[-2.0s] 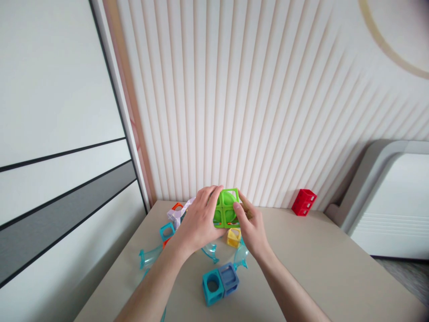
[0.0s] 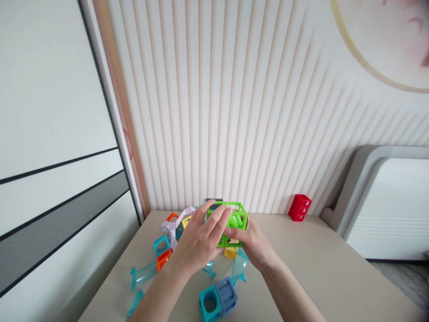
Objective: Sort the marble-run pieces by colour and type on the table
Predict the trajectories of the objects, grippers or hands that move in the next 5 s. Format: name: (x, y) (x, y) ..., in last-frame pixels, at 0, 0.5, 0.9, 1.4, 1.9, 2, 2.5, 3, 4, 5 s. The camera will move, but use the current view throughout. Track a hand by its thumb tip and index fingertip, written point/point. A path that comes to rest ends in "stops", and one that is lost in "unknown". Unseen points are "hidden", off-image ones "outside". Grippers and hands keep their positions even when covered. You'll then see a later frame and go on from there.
green cube block assembly: (229, 224) (229, 222) (230, 223) (230, 216) (238, 219) (242, 222) (285, 216) (281, 211) stops
orange cube block: (163, 260) (163, 260) (163, 260) (163, 260) (163, 260) (163, 260) (163, 260) (163, 260) (163, 260) (172, 267)
left hand: (222, 231)/(230, 209) (224, 233)/(228, 211) (224, 233)/(229, 208) (218, 222)/(209, 195) (227, 231)/(229, 212) (231, 235)/(232, 213) (173, 281)/(183, 275) unknown
right hand: (224, 231)/(225, 224) (225, 225)/(227, 209) (225, 224)/(229, 208) (236, 211)/(232, 198) (229, 229)/(254, 203) (235, 229)/(259, 205) (276, 214)/(300, 211) (270, 209)/(295, 210) (247, 235)/(241, 232) (232, 222)/(229, 224)

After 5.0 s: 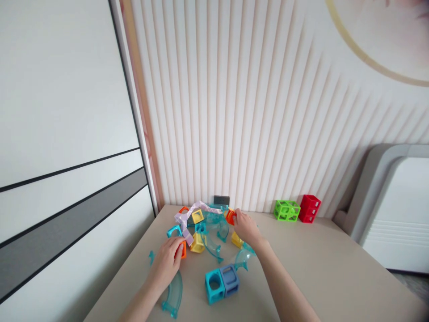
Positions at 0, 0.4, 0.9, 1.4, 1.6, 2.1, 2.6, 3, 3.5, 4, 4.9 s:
orange cube block: (182, 250) (181, 246) (181, 244) (184, 245) (185, 239) (192, 237) (195, 241) (193, 240) (190, 241) (202, 223) (216, 207)
left hand: (181, 244)/(187, 242) (179, 242)/(184, 238) (176, 241)/(181, 236) (179, 244)/(186, 240) (180, 239)/(186, 235) (187, 237)/(192, 231) (189, 240)/(196, 235) (187, 239)/(192, 234) (183, 242)/(188, 235) (197, 223)/(201, 216) (214, 199)/(216, 200)
right hand: (237, 217)/(235, 219) (235, 216)/(233, 217) (234, 217)/(232, 219) (236, 217)/(234, 219) (234, 218)/(234, 219) (234, 224)/(233, 219) (233, 226)/(231, 220) (231, 227)/(232, 222) (231, 226)/(232, 224) (234, 222)/(233, 227) (236, 221)/(232, 217)

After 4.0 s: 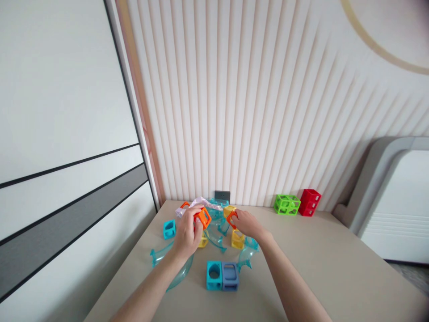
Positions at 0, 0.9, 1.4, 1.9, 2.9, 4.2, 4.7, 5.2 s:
orange cube block: (203, 217) (217, 203) (215, 200) (217, 196) (217, 193) (214, 195) (216, 198) (217, 193)
orange cube block: (232, 219) (234, 212) (236, 207) (236, 200) (234, 192) stops
left hand: (198, 217)/(203, 210) (215, 194)/(217, 194) (213, 192)/(215, 192) (215, 190)/(218, 193) (216, 189)/(219, 188) (211, 187)/(216, 193) (214, 189)/(215, 199) (218, 191)/(219, 196)
right hand: (235, 216)/(234, 220) (237, 215)/(233, 211) (236, 207)/(234, 205) (232, 202)/(232, 197) (236, 193)/(232, 187) (235, 197)/(238, 186) (232, 200)/(234, 189) (231, 200)/(236, 187)

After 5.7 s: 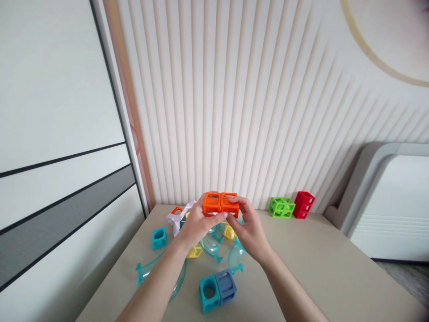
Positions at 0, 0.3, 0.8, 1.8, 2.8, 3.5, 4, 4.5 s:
orange cube block: (212, 204) (211, 205) (214, 206) (213, 204) (216, 215) (217, 217) (216, 218) (210, 210)
orange cube block: (230, 205) (230, 207) (233, 207) (232, 204) (236, 215) (237, 216) (236, 217) (229, 203)
left hand: (225, 210)/(222, 197) (226, 214)/(220, 194) (227, 216)/(224, 200) (225, 212)/(216, 186) (231, 226)/(225, 195) (232, 229)/(225, 208) (232, 231)/(225, 208) (225, 215)/(216, 196)
right hand: (227, 211)/(230, 202) (226, 215)/(229, 201) (229, 215)/(228, 199) (231, 216)/(241, 185) (231, 224)/(234, 190) (230, 228)/(230, 196) (229, 230)/(228, 199) (236, 208)/(238, 187)

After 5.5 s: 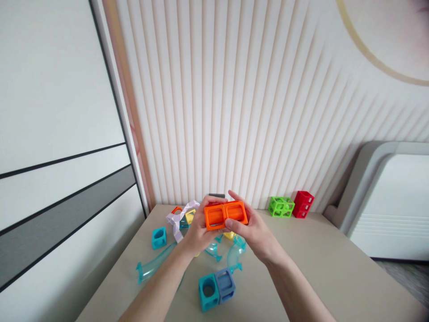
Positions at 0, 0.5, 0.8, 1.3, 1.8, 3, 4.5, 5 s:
orange cube block: (215, 216) (216, 219) (218, 221) (218, 224) (224, 211) (234, 208) (235, 202) (236, 202)
orange cube block: (235, 214) (236, 216) (237, 218) (238, 220) (244, 214) (255, 212) stops
orange cube block: (177, 211) (177, 211) (177, 211) (177, 211) (177, 211) hidden (211, 192) (218, 195)
left hand: (233, 229)/(225, 203) (231, 235)/(227, 204) (232, 239)/(227, 201) (233, 244)/(226, 202) (223, 223)/(225, 211) unknown
right hand: (227, 219)/(229, 192) (227, 222)/(226, 197) (225, 221)/(227, 197) (227, 218)/(226, 198) (235, 206)/(238, 192) (244, 202)/(242, 192) (247, 195)/(245, 191) (247, 195)/(244, 193)

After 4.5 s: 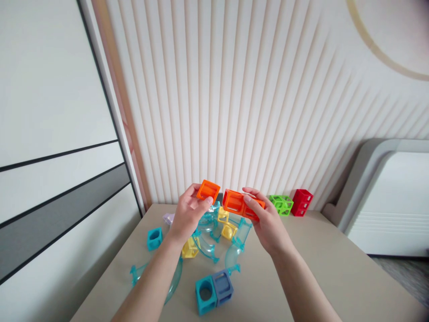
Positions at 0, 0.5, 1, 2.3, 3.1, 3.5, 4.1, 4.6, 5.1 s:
orange cube block: (233, 202) (235, 202) (235, 205) (234, 206) (234, 212) (235, 210) (223, 195) (230, 199) (229, 201)
orange cube block: (253, 208) (253, 210) (254, 210) (252, 211) (254, 214) (254, 213) (242, 195) (249, 199) (249, 202)
orange cube block: (208, 192) (215, 196) (216, 201) (215, 203) (215, 211) (216, 208) (204, 197) (212, 199) (208, 200)
left hand: (212, 197)/(208, 192) (222, 204)/(217, 197) (226, 214)/(226, 199) (223, 214)/(222, 203) (226, 222)/(225, 220) (226, 218)/(226, 217) (218, 208)/(217, 202) (225, 209)/(223, 206) (223, 212)/(221, 212)
right hand: (246, 195)/(243, 190) (246, 195)/(243, 192) (246, 195)/(244, 194) (244, 196)/(240, 198) (243, 199)/(242, 198) (244, 197)/(243, 199) (255, 193)/(249, 190) (237, 205)/(233, 200) (239, 211)/(231, 204)

